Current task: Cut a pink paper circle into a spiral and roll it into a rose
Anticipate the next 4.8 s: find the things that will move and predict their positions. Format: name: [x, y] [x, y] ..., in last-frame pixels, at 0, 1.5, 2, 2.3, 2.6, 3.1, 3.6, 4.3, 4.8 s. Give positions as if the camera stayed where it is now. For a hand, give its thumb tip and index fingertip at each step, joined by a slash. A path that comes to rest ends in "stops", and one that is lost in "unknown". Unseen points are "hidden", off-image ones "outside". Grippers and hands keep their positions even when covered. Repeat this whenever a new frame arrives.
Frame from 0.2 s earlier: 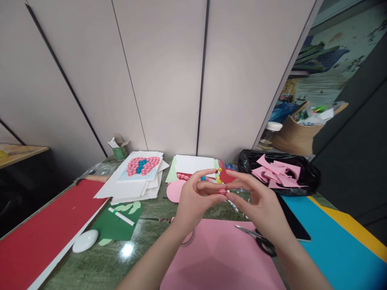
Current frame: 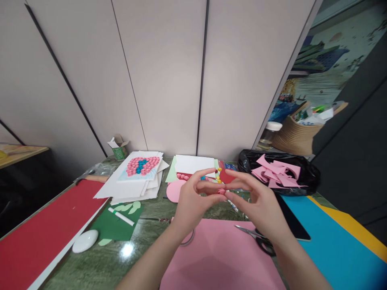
pink rolled paper rose: [222, 192] [224, 192] [224, 191] [222, 193] [228, 195] [227, 193] [226, 193] [230, 196] [231, 194]
left hand: [227, 196]/[215, 170] [227, 195]/[221, 181] [224, 192]/[220, 178] [220, 196]/[228, 179] [225, 202]/[228, 184] [224, 201]/[226, 181] [221, 197]/[228, 179] [222, 203]/[228, 189] [227, 202]/[208, 171]
right hand: [226, 191]/[225, 172] [228, 190]/[226, 170] [229, 192]/[227, 169] [229, 195]/[225, 170] [235, 198]/[240, 174] [233, 194]/[242, 171] [234, 192]/[230, 179] [235, 196]/[238, 176] [237, 192]/[249, 181]

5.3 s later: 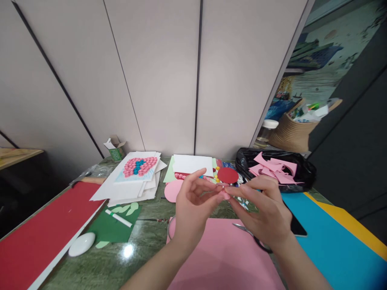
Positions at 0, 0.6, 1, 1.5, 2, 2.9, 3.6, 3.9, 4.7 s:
left hand: [225, 195]/[206, 170] [224, 195]/[209, 173] [227, 196]/[208, 169] [227, 196]/[214, 174] [226, 195]/[214, 174] [228, 196]/[231, 192] [228, 199]/[228, 195] [227, 200]/[227, 198] [221, 199]/[225, 200]
right hand: [232, 193]/[241, 183] [233, 192]/[240, 182] [231, 193]/[224, 190] [231, 193]/[223, 192] [229, 191]/[224, 189] [231, 193]/[230, 187] [234, 196]/[226, 193] [231, 195]/[225, 191] [231, 196]/[223, 197]

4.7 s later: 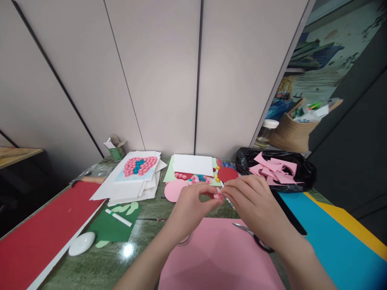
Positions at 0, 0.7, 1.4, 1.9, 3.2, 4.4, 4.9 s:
pink rolled paper rose: [219, 197] [218, 197] [218, 200] [218, 201] [219, 194] [226, 202] [228, 204]
left hand: [222, 199]/[225, 200] [220, 201]/[223, 204] [220, 206]/[225, 208] [220, 207]/[225, 209] [227, 200]/[225, 197] [226, 196]/[230, 208] [226, 199]/[229, 210]
right hand: [231, 196]/[223, 196] [231, 197]/[223, 199] [229, 198]/[223, 202] [228, 198]/[224, 203] [265, 161]/[265, 156] [234, 203]/[229, 203] [234, 203]/[230, 204]

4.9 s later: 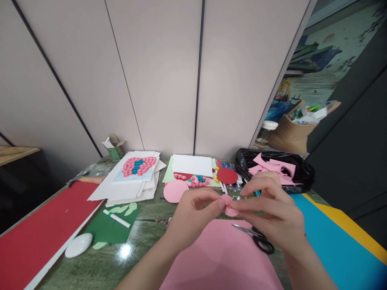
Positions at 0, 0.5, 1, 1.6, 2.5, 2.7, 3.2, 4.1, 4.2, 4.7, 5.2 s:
right hand: [235, 205]/[231, 206] [237, 204]/[230, 209] [242, 201]/[231, 208] [238, 205]/[231, 206] [235, 206]/[231, 209] [234, 207]/[231, 210] [233, 206]/[231, 208] [228, 208]/[230, 206] [227, 209]/[230, 205] [227, 208]/[231, 202] [227, 205]/[229, 203]

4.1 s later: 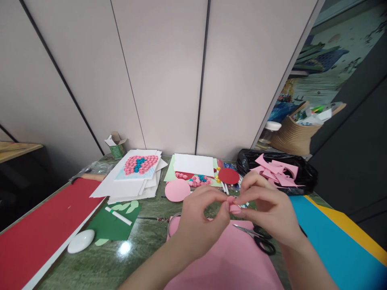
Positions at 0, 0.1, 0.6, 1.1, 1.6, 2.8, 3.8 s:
pink rolled paper rose: [233, 205] [233, 205] [233, 203] [230, 201] [229, 200] [234, 204] [208, 225]
left hand: [230, 202]/[235, 207] [230, 202]/[235, 208] [227, 200]/[233, 205] [225, 200]/[231, 206] [223, 200]/[231, 206] [229, 210]/[239, 206] [209, 224]/[207, 219]
right hand: [231, 208]/[235, 206] [231, 209]/[235, 205] [231, 208]/[235, 202] [231, 204]/[233, 203] [230, 202]/[228, 197] [235, 209]/[233, 200] [228, 218]/[229, 215]

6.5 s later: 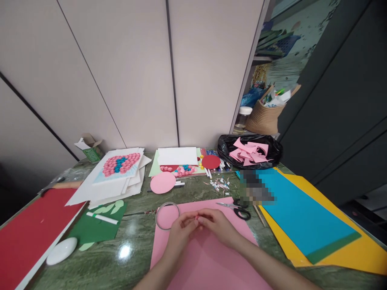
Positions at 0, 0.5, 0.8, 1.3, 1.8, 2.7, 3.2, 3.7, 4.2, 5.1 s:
left hand: [200, 220]/[199, 214] [199, 219]/[198, 215] [196, 215]/[192, 213] [195, 210]/[190, 208] [195, 210]/[193, 207] [197, 210]/[193, 208] [196, 211]/[193, 209] [196, 213]/[194, 209] [196, 216]/[196, 209] [194, 220]/[197, 209]
right hand: [197, 219]/[190, 219] [198, 218]/[191, 214] [254, 193]/[248, 189] [280, 202]/[275, 197] [268, 178]/[264, 171] [270, 181]/[265, 178] [272, 184]/[267, 183] [247, 188]/[243, 188] [191, 216]/[190, 213] [193, 215]/[191, 215]

